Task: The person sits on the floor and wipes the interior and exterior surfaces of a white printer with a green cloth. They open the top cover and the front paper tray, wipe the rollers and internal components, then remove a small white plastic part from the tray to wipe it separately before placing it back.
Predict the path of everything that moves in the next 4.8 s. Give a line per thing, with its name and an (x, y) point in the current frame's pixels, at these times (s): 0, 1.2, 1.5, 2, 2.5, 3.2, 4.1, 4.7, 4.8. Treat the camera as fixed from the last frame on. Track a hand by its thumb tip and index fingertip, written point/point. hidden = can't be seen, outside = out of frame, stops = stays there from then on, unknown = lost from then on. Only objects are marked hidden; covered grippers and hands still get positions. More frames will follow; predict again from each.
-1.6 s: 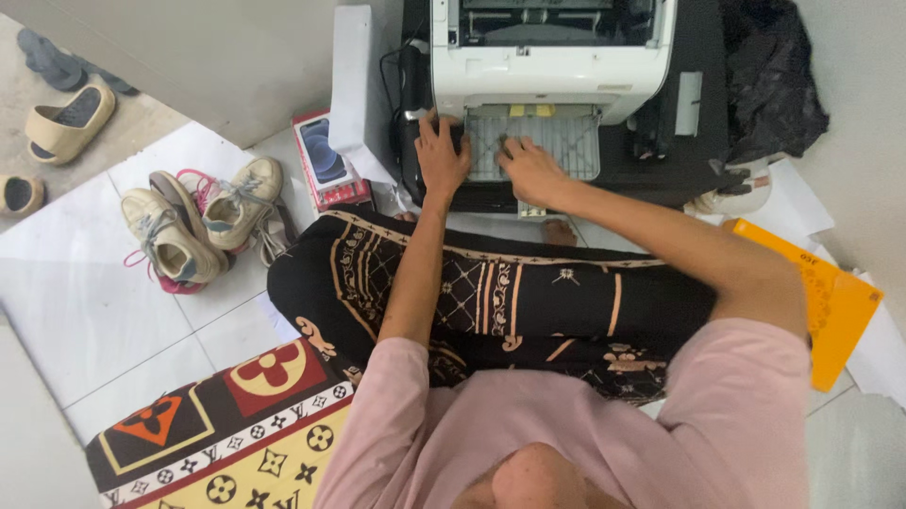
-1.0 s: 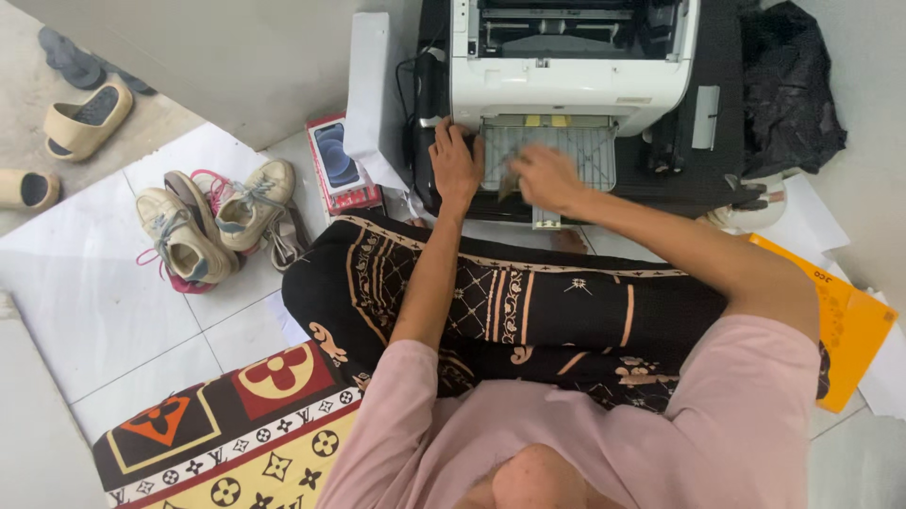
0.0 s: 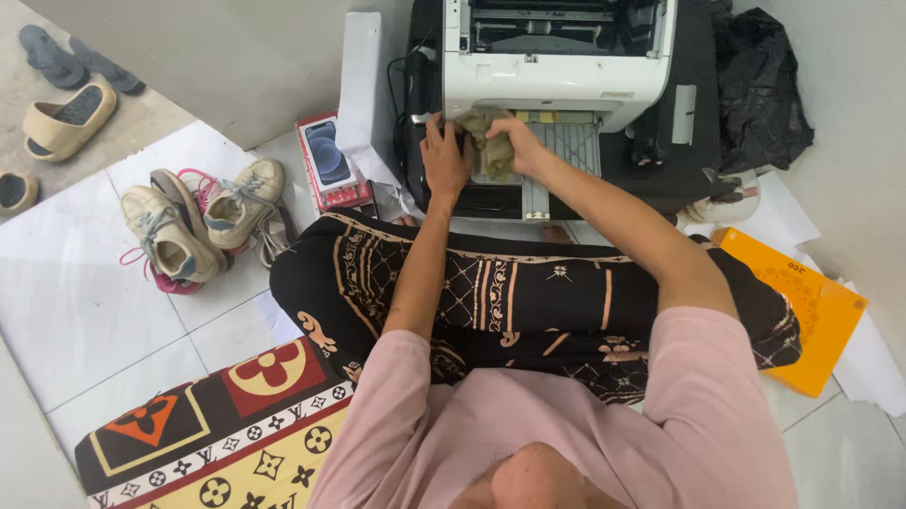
olive green cloth: (490, 144) (567, 161) (544, 161) (542, 151) (547, 130) (523, 141) (553, 151) (579, 184) (588, 147)
small white plastic printer part: hidden (506, 145) (539, 143) (516, 158) (515, 132) (503, 127) (524, 145) (524, 146) (509, 147)
left hand: (468, 141)/(455, 127) (501, 144)/(505, 143) (524, 148)/(530, 149) (511, 142)/(524, 150) (501, 129)/(512, 122) (478, 133)/(486, 149) (522, 144)/(522, 140) (517, 144)/(522, 148) (510, 142)/(512, 145)
right hand: (491, 136)/(483, 118) (551, 165)/(545, 131) (546, 174)/(529, 159) (553, 173)/(534, 142) (531, 143)/(534, 129) (516, 155)/(508, 140) (563, 167)/(543, 132) (545, 168)/(554, 163) (566, 135)/(573, 122)

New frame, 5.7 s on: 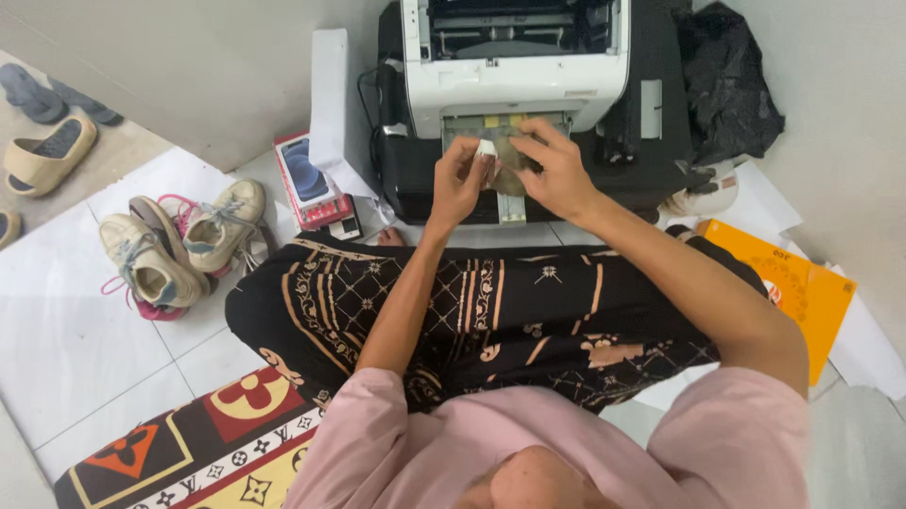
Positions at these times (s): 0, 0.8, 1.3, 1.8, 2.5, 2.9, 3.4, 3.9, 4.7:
olive green cloth: (512, 163) (504, 161) (511, 166) (523, 159) (543, 149) (521, 169) (549, 143) (538, 148) (537, 180)
right hand: (510, 159)/(507, 132) (504, 162)/(501, 146) (509, 156)/(511, 143) (515, 156)/(519, 142) (530, 152)/(536, 144) (510, 161)/(513, 154) (527, 143)/(530, 133) (516, 148)/(520, 137) (525, 170)/(522, 161)

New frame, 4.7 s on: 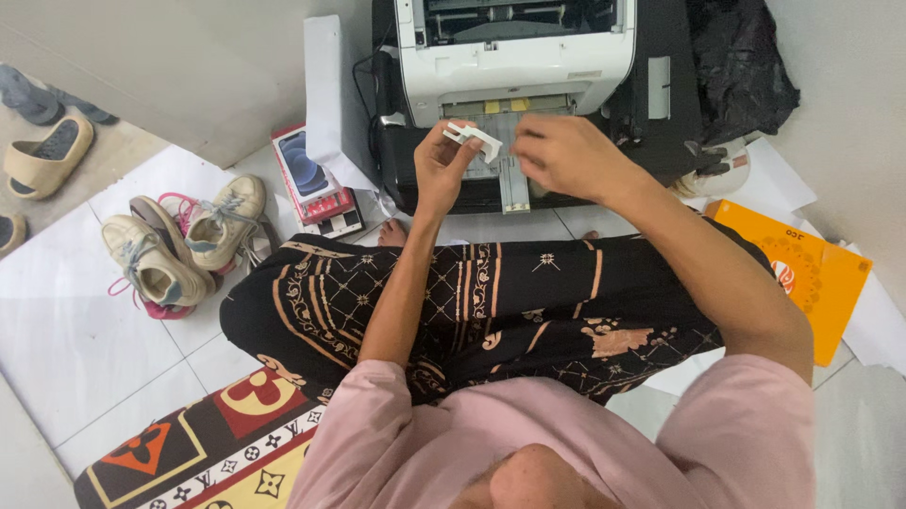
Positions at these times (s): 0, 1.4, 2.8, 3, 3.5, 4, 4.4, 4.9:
olive green cloth: (535, 170) (506, 154) (544, 99) (516, 115) (521, 119) (495, 134) (503, 165) (494, 171)
small white plastic printer part: (476, 139) (479, 130) (480, 138) (468, 125) (461, 136) (457, 135) (461, 140) (455, 132)
left hand: (480, 142)/(477, 131) (480, 140)/(481, 130) (481, 139)/(476, 128) (475, 139)/(467, 128) (461, 135)/(451, 127) (461, 136)/(451, 128) (460, 134)/(450, 126) (455, 131)/(444, 121)
right hand: (522, 159)/(519, 150) (501, 167)/(502, 122) (535, 85)/(546, 64) (511, 122)/(504, 96) (510, 134)/(505, 104) (507, 163)/(480, 123) (504, 183)/(497, 168) (505, 194)/(493, 175)

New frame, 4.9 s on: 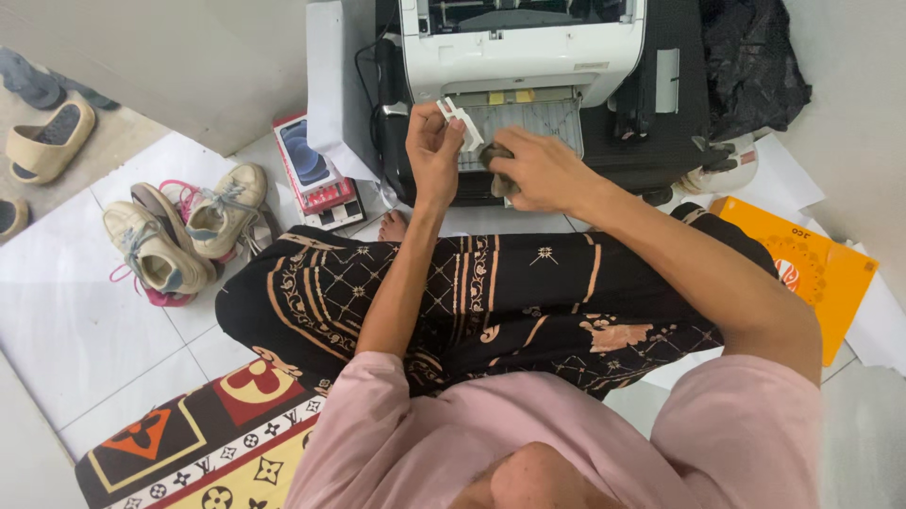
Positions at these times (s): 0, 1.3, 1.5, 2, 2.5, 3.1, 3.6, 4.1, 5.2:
olive green cloth: (498, 164) (513, 138) (530, 129) (536, 115) (521, 137) (540, 132) (550, 113) (525, 134) (544, 131)
small white plastic printer part: (460, 123) (473, 124) (475, 116) (468, 110) (494, 150) (491, 129) stops
left hand: (459, 122)/(449, 112) (483, 133)/(487, 116) (468, 124)/(471, 111) (459, 119)/(468, 107) (494, 153)/(491, 138) (490, 145)/(469, 118) (490, 146)/(474, 126) (490, 147)/(474, 128) (496, 147)/(479, 107)
right hand: (509, 187)/(497, 167) (525, 166)/(504, 132) (531, 149)/(529, 120) (529, 141)/(528, 117) (500, 172)/(499, 141) (525, 152)/(511, 127) (526, 123)/(521, 100) (513, 158)/(512, 135) (523, 154)/(514, 122)

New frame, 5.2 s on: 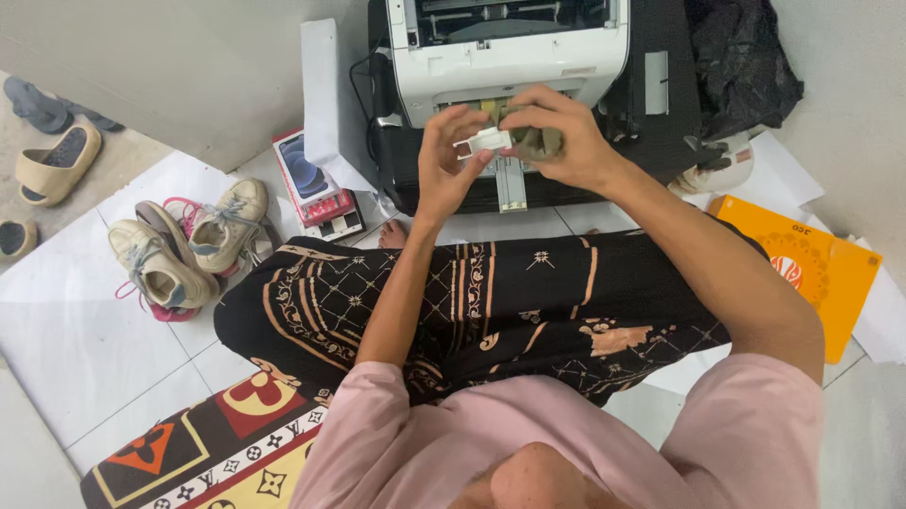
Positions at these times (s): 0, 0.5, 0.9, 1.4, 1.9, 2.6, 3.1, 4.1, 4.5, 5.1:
olive green cloth: (532, 139) (535, 128) (501, 151) (515, 141) (554, 106) (502, 140) (509, 146) (535, 135) (516, 157) (500, 198)
small white plastic printer part: (486, 141) (488, 128) (485, 129) (481, 128) (480, 122) (469, 140) (475, 131) (484, 130) (462, 134) (470, 137)
left hand: (487, 155)/(468, 116) (475, 138)/(480, 119) (479, 139)/(479, 125) (473, 135)/(471, 121) (467, 137)/(465, 123) (478, 139)/(472, 115) (476, 144)/(468, 124) (486, 154)/(469, 120) (462, 141)/(467, 120) (462, 147)/(481, 123)
right hand: (512, 161)/(502, 131) (514, 137)/(504, 108) (515, 154)/(502, 130) (524, 167)/(495, 131) (525, 124)/(521, 98) (507, 170)/(485, 131) (500, 163)/(486, 123) (503, 145)/(494, 118) (491, 173)/(474, 140) (512, 198)/(471, 166)

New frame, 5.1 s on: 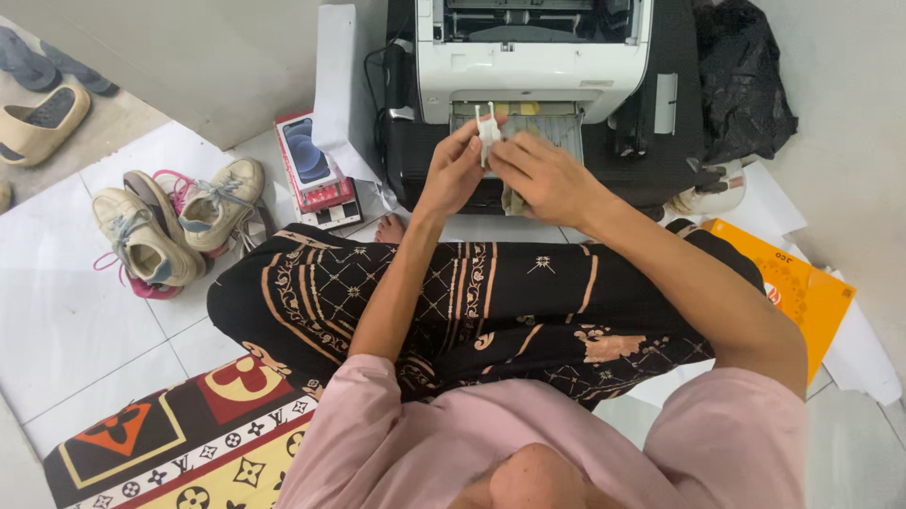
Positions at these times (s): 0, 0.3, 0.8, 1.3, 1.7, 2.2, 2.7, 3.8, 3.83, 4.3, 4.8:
olive green cloth: (514, 195) (518, 173) (514, 195) (525, 163) (534, 157) (539, 158) (545, 152) (540, 162) (539, 161) (536, 154) (540, 161)
small white plastic printer part: (488, 133) (489, 134) (497, 135) (496, 138) (498, 138) (502, 139) (492, 137) (495, 148) (493, 149) (489, 160) (512, 154)
left hand: (479, 142)/(500, 120) (484, 144)/(502, 125) (486, 150)/(509, 130) (491, 151)/(508, 131) (495, 153)/(507, 125) (486, 144)/(493, 122) (478, 142)/(482, 127) (476, 137)/(481, 118) (476, 137)/(480, 119) (479, 143)/(481, 130) (504, 162)/(514, 139)
right hand: (525, 196)/(489, 160) (519, 181)/(498, 137) (511, 186)/(493, 162) (519, 181)/(499, 144) (513, 164)/(506, 141) (513, 162)/(505, 146) (521, 155)/(518, 133) (523, 160)/(511, 150) (520, 162)/(508, 150) (521, 164)/(510, 143) (522, 156)/(516, 131)

